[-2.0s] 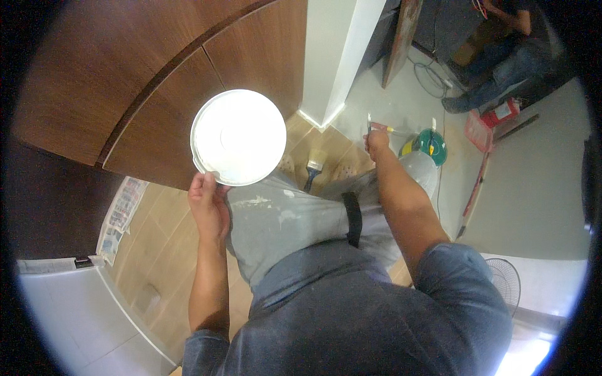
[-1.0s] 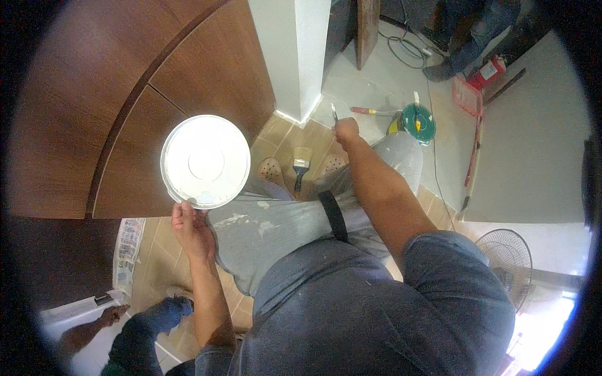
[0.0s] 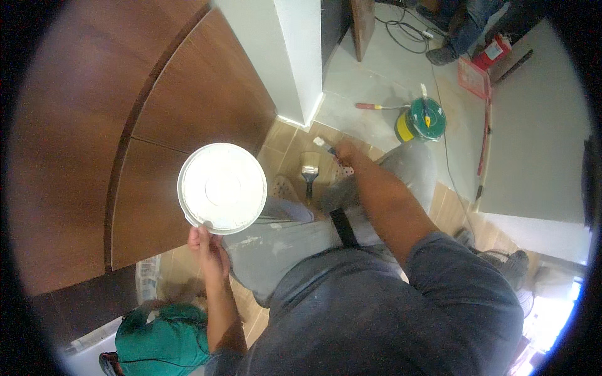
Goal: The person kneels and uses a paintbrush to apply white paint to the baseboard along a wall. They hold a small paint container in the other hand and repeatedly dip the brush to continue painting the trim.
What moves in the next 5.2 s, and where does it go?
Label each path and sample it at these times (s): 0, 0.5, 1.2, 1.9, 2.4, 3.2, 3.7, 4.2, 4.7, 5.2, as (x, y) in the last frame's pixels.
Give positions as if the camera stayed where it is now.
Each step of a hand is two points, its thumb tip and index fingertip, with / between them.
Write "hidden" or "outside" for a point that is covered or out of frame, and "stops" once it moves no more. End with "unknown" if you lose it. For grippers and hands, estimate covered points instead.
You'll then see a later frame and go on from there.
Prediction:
round white paint lid: (222, 188) (223, 205) (224, 215) (222, 213) (218, 213) (212, 220) (210, 223) (212, 220) (214, 210) (211, 209)
small blue and yellow paintbrush: (327, 147) (303, 135) (302, 130) (304, 139) (321, 136) (326, 106) (330, 106) (331, 105) (311, 138) (316, 130)
left hand: (201, 226)/(203, 217) (206, 239)/(208, 232) (204, 243)/(207, 238) (202, 242)/(206, 236) (199, 242)/(202, 236) (191, 247)/(194, 243) (189, 248)/(192, 244) (192, 247)/(194, 242) (193, 236)/(195, 228) (191, 238)/(194, 233)
right hand: (334, 156)/(336, 156) (304, 141)/(307, 145) (300, 133)/(303, 136) (308, 145)/(311, 146) (323, 143)/(325, 146) (326, 112)/(327, 111) (332, 113)/(332, 112) (333, 111)/(333, 108) (312, 143)/(311, 141) (318, 132)/(320, 133)

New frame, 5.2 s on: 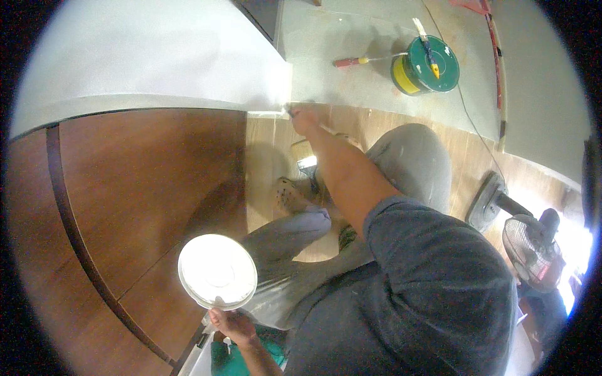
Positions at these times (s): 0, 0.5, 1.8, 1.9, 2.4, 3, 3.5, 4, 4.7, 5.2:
round white paint lid: (217, 272) (221, 278) (227, 281) (227, 281) (223, 257) (255, 245) (271, 228) (260, 225) (271, 215) (273, 221)
small blue and yellow paintbrush: (290, 112) (287, 121) (275, 124) (283, 126) (304, 124) (334, 121) (353, 109) (348, 101) hidden hidden
left hand: (214, 310)/(215, 300) (219, 315)/(217, 304) (222, 318)/(219, 306) (223, 317)/(221, 306) (222, 296)/(223, 293) (226, 259)/(233, 253) (243, 235)/(256, 228) (232, 231)/(248, 223) (241, 223)/(255, 215) (241, 232)/(256, 220)
right hand: (292, 115)/(295, 113) (291, 127)/(292, 125) (278, 131)/(277, 127) (287, 132)/(287, 127) (302, 125)/(303, 117) (338, 116)/(322, 111) (336, 117)/(334, 114) (336, 113)/(328, 110) (356, 108)/(345, 107) (369, 98)/(357, 101)

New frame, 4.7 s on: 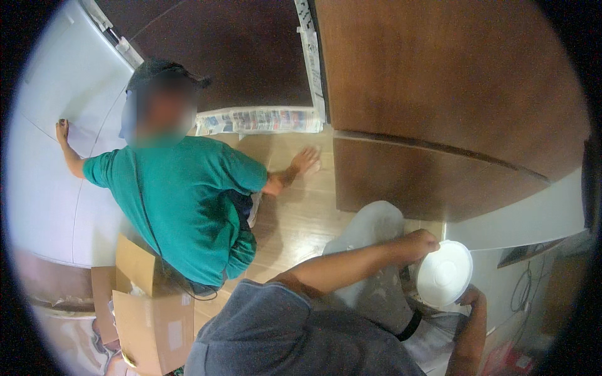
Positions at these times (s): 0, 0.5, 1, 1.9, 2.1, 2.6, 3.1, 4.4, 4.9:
round white paint lid: (444, 273) (447, 276) (442, 274) (452, 268) (451, 277) (451, 270) (449, 275) (537, 224) outside
small blue and yellow paintbrush: hidden hidden hidden (442, 306) (442, 305) (438, 300) (441, 302) (456, 278) (460, 281)
left hand: (439, 248)/(434, 255) (440, 252)/(437, 259) (438, 252)/(434, 259) (445, 253)/(444, 257) (446, 257)/(445, 262) (442, 256)/(441, 258) (444, 256)/(443, 259) (515, 244)/(513, 240) unknown
right hand: (454, 305)/(452, 296) (455, 311)/(453, 303) (451, 309)/(450, 300) (445, 306)/(446, 305) (443, 304)/(444, 303) (443, 302)/(444, 302) (445, 307)/(444, 304) (457, 282)/(456, 278) (461, 291)/(462, 285)

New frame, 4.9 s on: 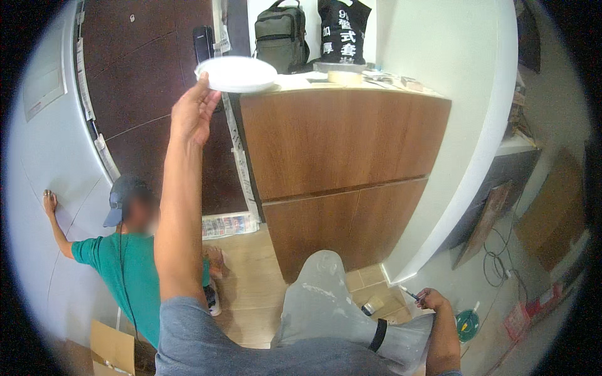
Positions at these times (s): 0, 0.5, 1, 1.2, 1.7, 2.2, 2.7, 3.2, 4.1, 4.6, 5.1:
round white paint lid: (237, 74) (281, 81) (282, 81) (282, 81) (282, 81) hidden hidden hidden hidden hidden hidden
small blue and yellow paintbrush: (413, 295) (456, 223) (369, 63) (323, 55) (314, 73) hidden hidden hidden hidden hidden hidden
wide paintbrush with blue handle: (370, 307) (370, 307) (370, 307) (370, 307) (370, 307) (370, 307) (370, 307) (370, 307) (370, 307) (349, 310) (371, 307)
left hand: (206, 76)/(212, 78) (247, 75)/(241, 92) (228, 82)/(239, 87) (233, 79)/(246, 87) (227, 79)/(247, 87) (316, 258)/(323, 242) (325, 277)/(311, 244) (320, 276)/(324, 268) (380, 293)/(378, 295) (346, 321)/(342, 311) (362, 313)/(362, 309)
right hand: (419, 301)/(417, 297) (462, 242)/(464, 231) (396, 77)/(393, 66) (349, 57)/(341, 51) (334, 71)/(319, 62) (451, 231)/(452, 227) (439, 310)/(447, 304) (446, 297)/(445, 300) (436, 349)/(460, 338) stops

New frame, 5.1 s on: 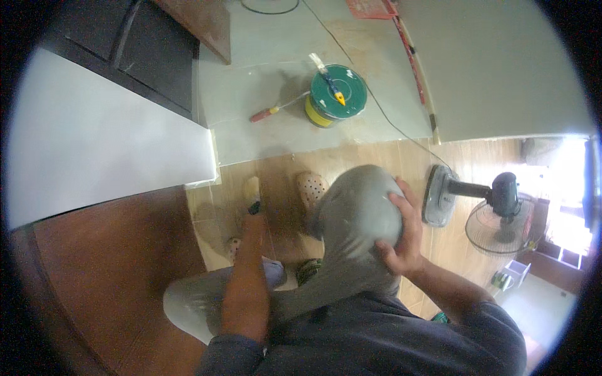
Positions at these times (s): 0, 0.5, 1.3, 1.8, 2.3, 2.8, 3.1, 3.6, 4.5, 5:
wide paintbrush with blue handle: (253, 200) (175, 245) (165, 330) (172, 335) (170, 334) (172, 334) (169, 330) (173, 334) (190, 299) (196, 303)
green and yellow paint can: (335, 95) (335, 95) (335, 95) (335, 95) (335, 95) (335, 95) (330, 95) (325, 93) (336, 96) (322, 90)
left hand: (259, 215)/(254, 213) (186, 249)/(182, 248) (174, 333)/(158, 331) (194, 336)/(165, 329) (192, 335)/(166, 329) (189, 329)/(168, 329) (182, 332)/(168, 326) (193, 332)/(163, 330) (198, 317)/(181, 315) (199, 312)/(186, 311)
right hand: (377, 241)/(393, 194) (358, 240)/(358, 210) (358, 100)/(368, 95) (321, 101)/(335, 78) (325, 112)/(334, 86) (356, 88)/(365, 84) (360, 93)/(354, 98) (359, 90)/(358, 91) (333, 80)/(332, 71) (318, 67)/(317, 71)

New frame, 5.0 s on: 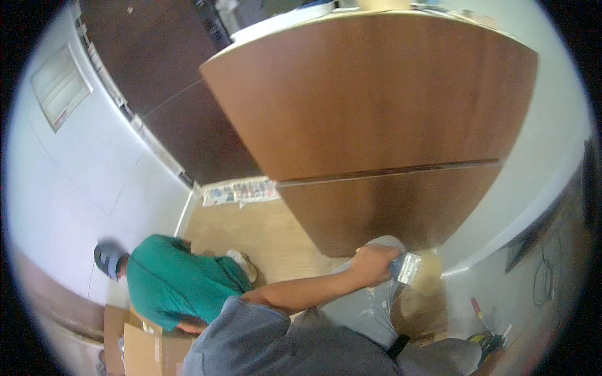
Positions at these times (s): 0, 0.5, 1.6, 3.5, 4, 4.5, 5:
wide paintbrush with blue handle: (412, 271) (417, 273) (425, 278) hidden hidden hidden hidden
green and yellow paint can: (485, 345) (491, 350) (474, 354) hidden hidden hidden hidden
left hand: (393, 266)/(395, 255) (394, 267)/(403, 254) (416, 272)/(417, 266) unknown
right hand: (502, 337)/(498, 338) (500, 338)/(497, 338) (479, 353)/(476, 354) unknown

